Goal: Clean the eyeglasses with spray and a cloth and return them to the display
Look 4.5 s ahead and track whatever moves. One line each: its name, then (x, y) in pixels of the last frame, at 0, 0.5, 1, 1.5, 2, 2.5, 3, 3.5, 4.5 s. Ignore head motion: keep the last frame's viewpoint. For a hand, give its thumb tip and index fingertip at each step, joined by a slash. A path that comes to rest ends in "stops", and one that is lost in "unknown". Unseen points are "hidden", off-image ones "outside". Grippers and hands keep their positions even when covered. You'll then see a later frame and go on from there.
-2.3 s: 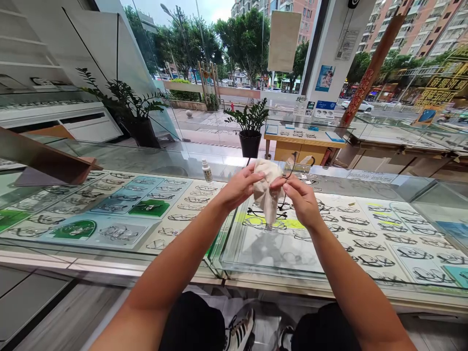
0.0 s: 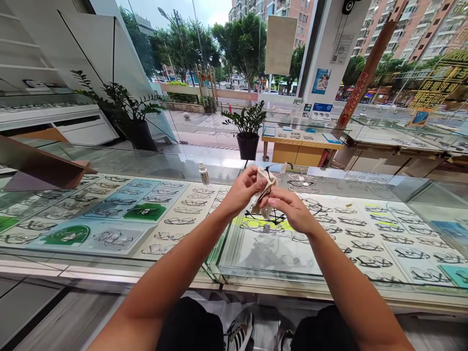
beige cleaning cloth: (264, 189) (270, 179) (267, 187) (261, 187) (264, 183) (264, 186) (272, 203) (266, 202) (265, 207)
thin dark-framed eyeglasses: (268, 187) (269, 186) (268, 191) (267, 188) (269, 184) (275, 180) (282, 186) stops
left hand: (267, 179)/(264, 179) (271, 182)/(270, 174) (265, 175)/(264, 187) (270, 182)/(261, 184) (270, 186)/(267, 182) (259, 170)/(266, 175) (273, 185)/(279, 192) (275, 187)/(279, 189) (280, 196)/(284, 185)
right hand: (268, 198)/(261, 211) (269, 194)/(261, 206) (265, 198)/(260, 210) (267, 196)/(263, 206) (269, 194)/(264, 204) (277, 186)/(270, 193) (284, 181)/(277, 184) (276, 187)/(266, 186) (279, 184)/(272, 184)

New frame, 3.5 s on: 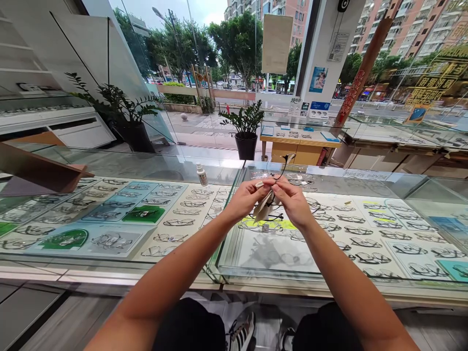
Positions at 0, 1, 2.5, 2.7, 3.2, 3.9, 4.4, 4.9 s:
beige cleaning cloth: (263, 202) (262, 208) (217, 207) (208, 203) hidden hidden hidden hidden
thin dark-framed eyeglasses: (275, 183) (277, 183) (289, 174) (287, 177) (287, 149) (286, 140) (285, 113) (280, 114)
left hand: (271, 187)/(276, 189) (276, 195)/(281, 184) (227, 193)/(228, 179) (253, 181)/(243, 154) (284, 169)/(280, 132) (282, 160)/(277, 129) (263, 129)/(252, 106) (264, 123)/(246, 103)
right hand: (273, 186)/(262, 186) (276, 184)/(268, 184) (292, 177)/(287, 180) (287, 181)/(283, 188) (304, 155)/(304, 168) (306, 136)/(305, 150) (302, 133)/(316, 111) (300, 128)/(306, 112)

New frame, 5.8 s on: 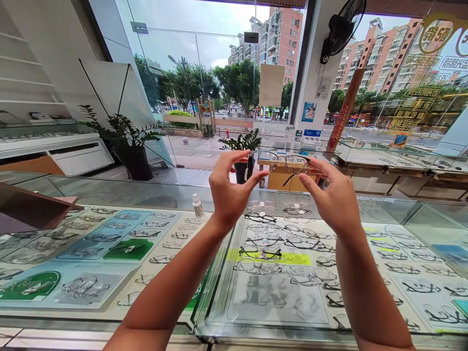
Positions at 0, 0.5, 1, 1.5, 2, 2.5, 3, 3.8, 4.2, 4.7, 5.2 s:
thin dark-framed eyeglasses: (281, 162) (282, 161) (283, 159) (283, 159) (281, 162) (281, 161) (281, 162) (273, 179) (278, 186) (282, 186) (297, 214)
left hand: (269, 172)/(250, 153) (268, 171)/(251, 153) (266, 170)/(252, 153) (266, 170)/(251, 155) (268, 172)/(250, 155) (264, 174)/(246, 154) (265, 174)/(248, 153) (271, 191)/(267, 167) (273, 197)/(270, 169) (269, 187)/(261, 164) (304, 230)/(301, 232)
right hand: (299, 174)/(305, 160) (301, 174)/(306, 159) (304, 173)/(308, 158) (305, 173)/(306, 157) (302, 174)/(305, 156) (309, 161)/(306, 152) (310, 161)/(303, 156) (288, 183)/(285, 186) (283, 188)/(283, 194) (285, 187)/(283, 190) (304, 229)/(298, 229)

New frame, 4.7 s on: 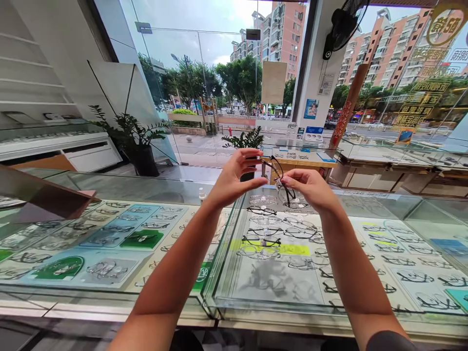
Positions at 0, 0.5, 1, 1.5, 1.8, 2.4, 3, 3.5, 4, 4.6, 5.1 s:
thin dark-framed eyeglasses: (279, 178) (292, 204) (312, 224) (315, 231) (313, 231) hidden hidden hidden hidden hidden hidden
black-framed eyeglasses: hidden hidden hidden hidden hidden (305, 212) (272, 199) (261, 204) (267, 209) stops
left hand: (266, 179)/(259, 158) (298, 217)/(296, 220) (309, 230)/(305, 231) (305, 238)/(304, 238) (304, 242)/(303, 241) (303, 231)/(303, 231) (278, 202)/(272, 203) (262, 205)/(260, 206) (267, 211)/(265, 210) stops
right hand: (280, 179)/(280, 183) (297, 216)/(293, 217) (354, 246)/(348, 243) (367, 256)/(361, 255) (367, 256)/(362, 257) (371, 255)/(365, 257) (371, 254)/(366, 257) (268, 209)/(269, 211) (268, 211)/(270, 213) (287, 200)/(285, 201) (277, 211)/(270, 206)

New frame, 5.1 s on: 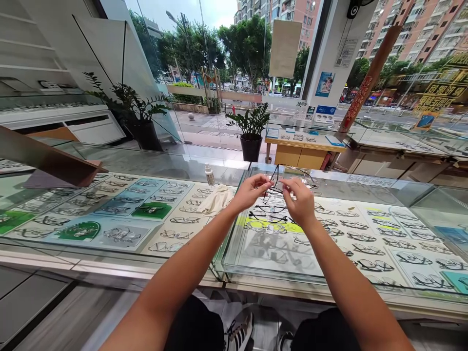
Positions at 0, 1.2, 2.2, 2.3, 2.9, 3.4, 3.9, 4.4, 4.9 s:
black-framed eyeglasses: (273, 182) (265, 181) (278, 183) (275, 185) (277, 188) (275, 186) (272, 191) (286, 183) (305, 171)
small white spray bottle: (209, 175) (209, 175) (209, 175) (209, 175) (211, 171) (246, 180) (259, 184) (267, 191) (233, 167)
left hand: (273, 184)/(270, 186) (264, 174)/(260, 176) (269, 180)/(270, 183) (256, 172)/(256, 172) (221, 174)/(216, 170) (242, 159)/(249, 184) (265, 175)/(262, 189) (274, 187)/(267, 197) (240, 170)/(238, 169)
right hand: (286, 188)/(278, 182) (285, 191)/(284, 200) (275, 190)/(273, 191) (276, 189)/(274, 193) (279, 187)/(277, 192) (277, 190)/(275, 194) (271, 196)/(268, 201) (283, 185)/(278, 188) (304, 173)/(299, 177)

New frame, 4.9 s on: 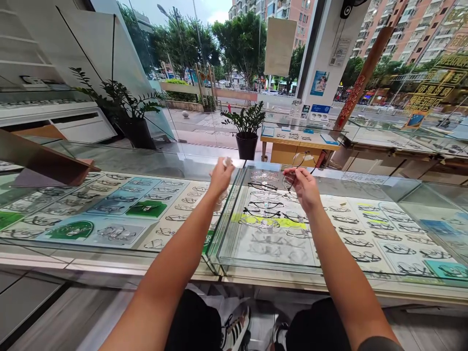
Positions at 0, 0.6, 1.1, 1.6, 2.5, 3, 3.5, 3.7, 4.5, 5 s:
beige cleaning cloth: (221, 198) (221, 198) (221, 198) (219, 197) (225, 174) (245, 183) (264, 184) (265, 185) (266, 182) (263, 187)
black-framed eyeglasses: (296, 168) (309, 164) (307, 165) (303, 166) (287, 172) (264, 186) (268, 184) (267, 183) (265, 187) (264, 182)
small white spray bottle: (227, 164) (200, 173) stops
left hand: (234, 167)/(232, 167) (208, 176)/(202, 171) (202, 169)/(186, 157) (222, 190)/(216, 186) (219, 153)/(216, 156) (248, 160)/(241, 165) (266, 177)/(259, 179) (262, 172)/(262, 178) (267, 180)/(267, 180) (264, 176)/(262, 184)
right hand: (294, 170)/(290, 173) (307, 166)/(303, 169) (306, 167)/(302, 169) (301, 169)/(298, 172) (281, 179)/(278, 184) (263, 191)/(259, 197) (267, 187)/(263, 193) (265, 189)/(261, 194) (264, 194)/(261, 199) (263, 195)/(257, 199)

